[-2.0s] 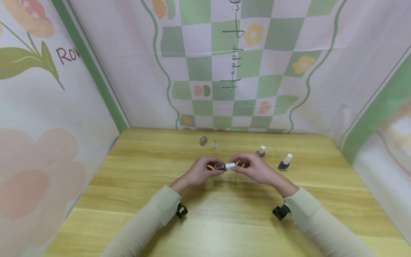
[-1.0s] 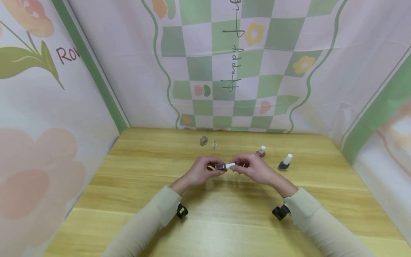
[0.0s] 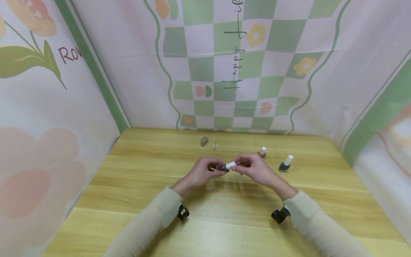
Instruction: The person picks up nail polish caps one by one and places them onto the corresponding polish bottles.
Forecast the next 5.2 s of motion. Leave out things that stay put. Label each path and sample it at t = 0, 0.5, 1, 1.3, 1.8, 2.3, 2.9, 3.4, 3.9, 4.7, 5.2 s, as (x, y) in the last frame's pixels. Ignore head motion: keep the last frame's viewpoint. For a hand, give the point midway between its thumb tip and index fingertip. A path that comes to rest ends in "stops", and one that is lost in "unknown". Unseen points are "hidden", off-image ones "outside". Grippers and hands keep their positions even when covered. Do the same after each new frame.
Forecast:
dark red nail polish bottle: (222, 168) (224, 168) (227, 169) (229, 168) (232, 167) (235, 159) (239, 151) stops
white brush cap of the dark red polish: (231, 165) (232, 163) (232, 162) (232, 162) (235, 161) (238, 154) (241, 145) stops
left hand: (235, 171) (236, 171) (237, 171) (238, 170) (242, 169) (245, 160) (246, 152) (246, 152) (247, 153) (242, 153) (231, 154)
right hand: (240, 166) (240, 164) (241, 164) (241, 162) (243, 161) (247, 154) (250, 146) (250, 146) (250, 147) (254, 148) (248, 153)

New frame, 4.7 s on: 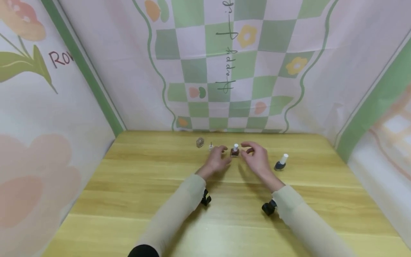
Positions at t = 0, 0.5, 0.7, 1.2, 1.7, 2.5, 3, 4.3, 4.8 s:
white brush cap of the glitter polish: (211, 147) (211, 147) (211, 147) (211, 147) (211, 147) (211, 147) (211, 147) (215, 152) (216, 154)
left hand: (237, 153) (227, 155) (221, 154) (207, 150) (206, 144) (207, 143) (208, 143) (208, 145) (209, 147)
right hand: (249, 148) (243, 153) (238, 154) (228, 152) (222, 147) (219, 148) (219, 148) (223, 154) (224, 157)

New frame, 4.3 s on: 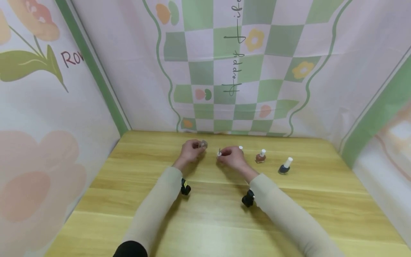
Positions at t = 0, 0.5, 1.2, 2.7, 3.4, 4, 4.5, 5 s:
grayish glitter nail polish bottle: (203, 145) (203, 148) (205, 153) (208, 160) (208, 162) stops
white brush cap of the glitter polish: (220, 153) (221, 156) (224, 156) (229, 155) (228, 156) stops
left hand: (213, 147) (214, 149) (215, 155) (220, 163) (221, 164) stops
right hand: (227, 156) (229, 159) (231, 158) (237, 154) (237, 155) (236, 156) stops

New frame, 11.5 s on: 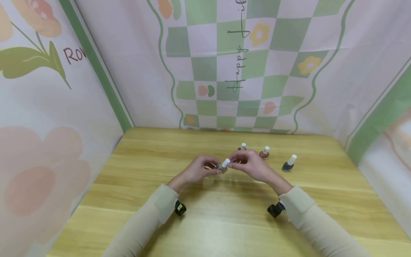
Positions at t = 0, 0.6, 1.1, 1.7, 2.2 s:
grayish glitter nail polish bottle: (221, 168) (220, 168) (217, 162) (212, 150) (213, 147)
white brush cap of the glitter polish: (226, 163) (222, 161) (218, 155) (213, 144) (214, 142)
left hand: (231, 170) (229, 168) (225, 163) (221, 150) (221, 147)
right hand: (236, 163) (231, 162) (228, 156) (223, 144) (223, 141)

